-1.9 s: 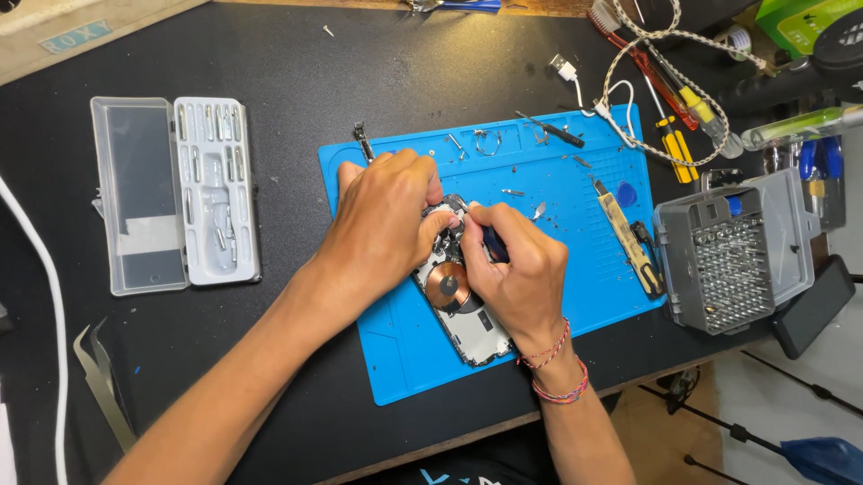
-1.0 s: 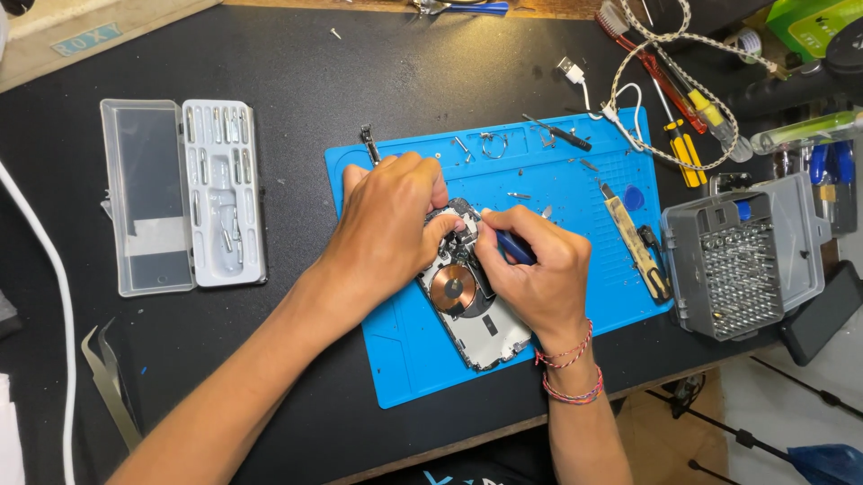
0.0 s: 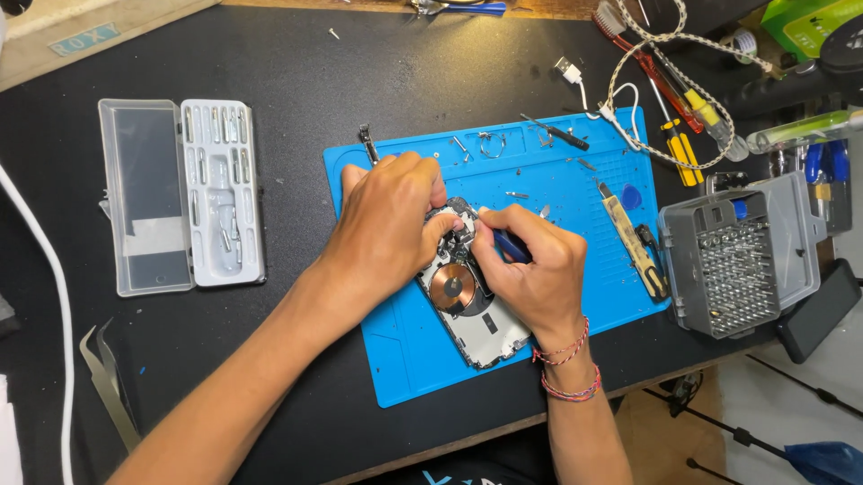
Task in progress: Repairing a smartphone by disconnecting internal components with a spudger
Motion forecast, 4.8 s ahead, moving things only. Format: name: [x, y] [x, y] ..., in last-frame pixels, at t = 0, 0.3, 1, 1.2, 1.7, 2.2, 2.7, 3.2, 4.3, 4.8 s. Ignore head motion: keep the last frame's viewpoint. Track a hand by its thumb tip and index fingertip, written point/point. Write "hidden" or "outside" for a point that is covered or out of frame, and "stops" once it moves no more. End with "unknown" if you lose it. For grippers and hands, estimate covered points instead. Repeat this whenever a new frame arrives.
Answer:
blue-handled precision screwdriver: [506, 244] [501, 240] [506, 238] [508, 241] [505, 239] [501, 239] [503, 239] [532, 226] [528, 242] [529, 254]
right hand: [483, 216]/[484, 232] [484, 213]/[480, 227] [485, 213]/[483, 223] [485, 216]/[485, 226] [482, 217]/[480, 224] [482, 215]/[478, 223] [479, 213]/[478, 223] [509, 198]/[508, 198] [496, 220]/[490, 222] [499, 217]/[488, 226]

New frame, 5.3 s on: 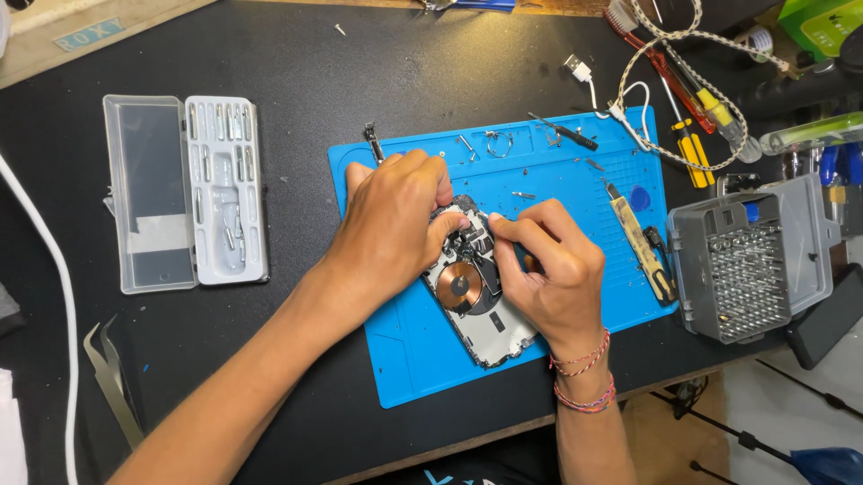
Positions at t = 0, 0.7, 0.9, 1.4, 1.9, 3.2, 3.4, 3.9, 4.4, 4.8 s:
blue-handled precision screwdriver: [531, 259] [510, 230] [509, 229] [503, 221] [517, 221] [549, 219] [551, 218] [548, 220] [547, 227] [542, 237]
left hand: [458, 221]/[442, 205] [455, 221]/[435, 205] [454, 221]/[436, 205] [452, 219]/[436, 205] [461, 223]/[457, 194] [454, 220]/[480, 211] [458, 217]/[476, 210] [450, 213]/[473, 211] [443, 220]/[464, 218] [444, 219]/[473, 204]
right hand: [500, 222]/[493, 234] [472, 223]/[472, 217] [470, 222]/[473, 215] [471, 220]/[471, 207] [479, 223]/[488, 208] [525, 211]/[533, 200] [528, 209]/[536, 198] [522, 212]/[532, 200] [519, 215]/[529, 210] [511, 222]/[523, 226]

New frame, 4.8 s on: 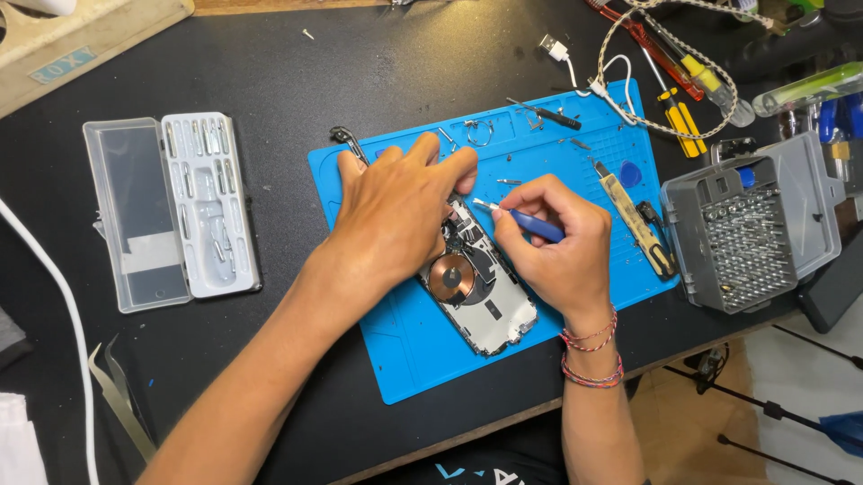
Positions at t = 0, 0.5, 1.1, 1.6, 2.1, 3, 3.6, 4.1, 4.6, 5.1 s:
blue-handled precision screwdriver: [527, 222] [516, 231] [502, 238] [513, 239] [514, 241] [509, 232] [497, 245] [505, 246] [508, 238] [504, 236]
left hand: [431, 213]/[456, 195] [435, 209]/[426, 185] [437, 208]/[425, 186] [435, 206]/[421, 187] [434, 206]/[423, 186] [434, 206]/[420, 193] [440, 207]/[423, 195] [436, 206]/[421, 193] [447, 209]/[448, 175] [441, 211]/[444, 176]
right hand: [495, 210]/[508, 213] [485, 210]/[482, 214] [481, 217]/[477, 222] [485, 220]/[482, 222] [490, 220]/[485, 226] [485, 216]/[482, 217] [486, 224]/[481, 233] [488, 224]/[484, 236] [486, 219]/[487, 226] [481, 213]/[475, 215]

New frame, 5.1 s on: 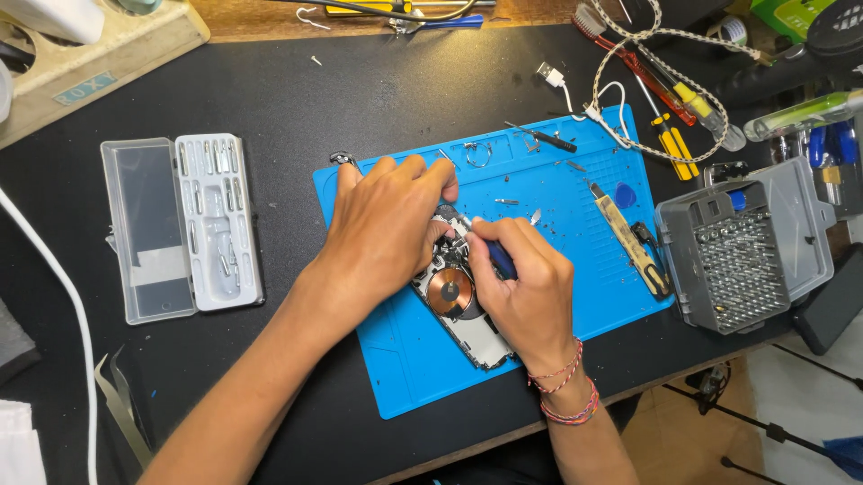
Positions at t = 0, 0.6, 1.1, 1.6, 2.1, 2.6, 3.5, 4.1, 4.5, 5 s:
blue-handled precision screwdriver: [498, 256] [496, 254] [525, 248] [511, 255] [529, 251] [517, 262] [501, 263] stops
left hand: [438, 230]/[441, 197] [438, 228]/[429, 203] [443, 229]/[430, 205] [444, 244]/[430, 205] [442, 244]/[428, 206] [440, 243]/[425, 208] stops
right hand: [476, 233]/[470, 235] [465, 235]/[466, 235] [496, 225]/[496, 225] [478, 228]/[473, 222] [498, 230]/[498, 227] [488, 237]/[489, 246] [479, 238]/[481, 251] [477, 240]/[480, 255] [479, 243]/[478, 256] [473, 238]/[476, 254]

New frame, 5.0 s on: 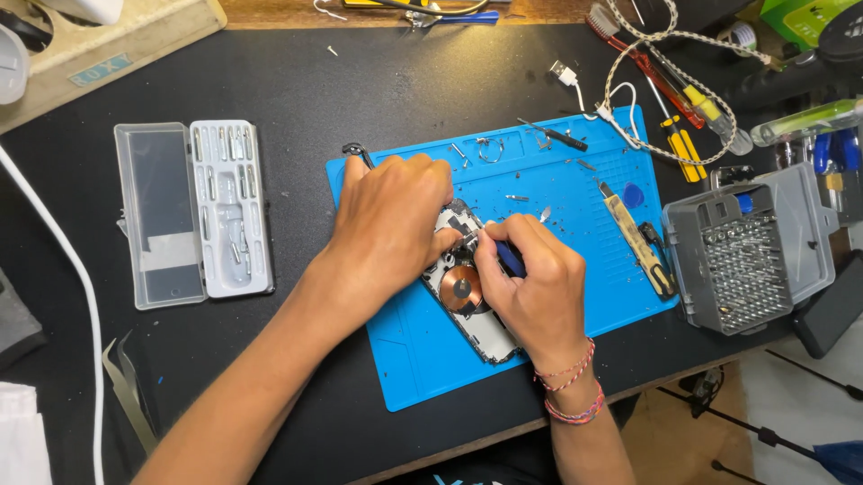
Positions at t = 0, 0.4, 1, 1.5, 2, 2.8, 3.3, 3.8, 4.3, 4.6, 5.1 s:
blue-handled precision screwdriver: [508, 256] [508, 255] [517, 251] [520, 249] [521, 248] [523, 248] [526, 247] [526, 246] [527, 238] [527, 234] [525, 224]
left hand: [449, 237]/[436, 205] [449, 237]/[433, 206] [447, 237]/[436, 203] [448, 239]/[436, 204] [447, 236]/[437, 203] [457, 223]/[465, 212] [470, 216]/[466, 218] [472, 202]/[463, 211] [468, 194]/[462, 197] [462, 183]/[455, 195] [447, 174]/[456, 168]
right hand: [487, 232]/[489, 247] [485, 229]/[489, 244] [493, 224]/[495, 233] [508, 216]/[495, 212] [515, 217]/[501, 211] [519, 215]/[504, 210] [523, 214]/[511, 208] [528, 212]/[517, 209] [538, 209]/[526, 206] [538, 207]/[522, 204] [497, 205]/[504, 203]

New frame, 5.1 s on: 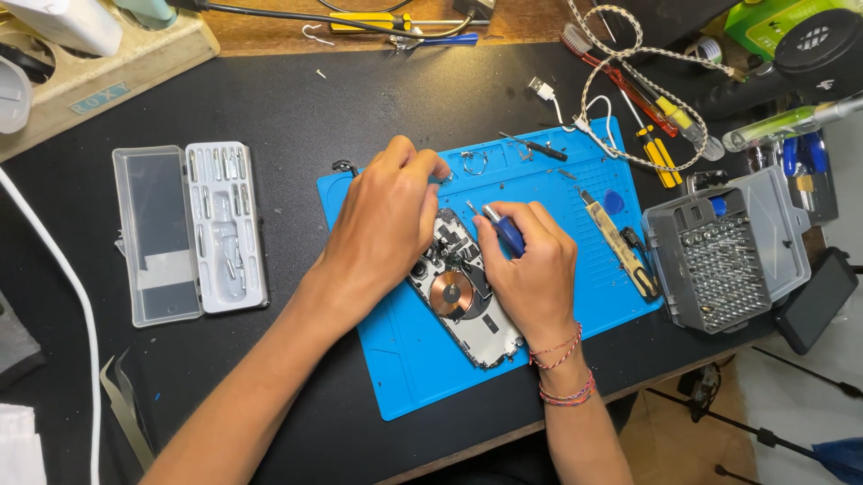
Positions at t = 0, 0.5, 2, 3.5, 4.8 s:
blue-handled precision screwdriver: [506, 232] [518, 233] [522, 247] [551, 313] [532, 306]
left hand: [429, 187]/[438, 181] [472, 210]/[468, 211] [481, 216]/[479, 220] [472, 271]/[462, 211] [468, 272]/[470, 215]
right hand: [479, 215]/[485, 213] [492, 212]/[487, 214] [487, 223]/[488, 219] [526, 293]/[515, 296] [508, 293]/[502, 284]

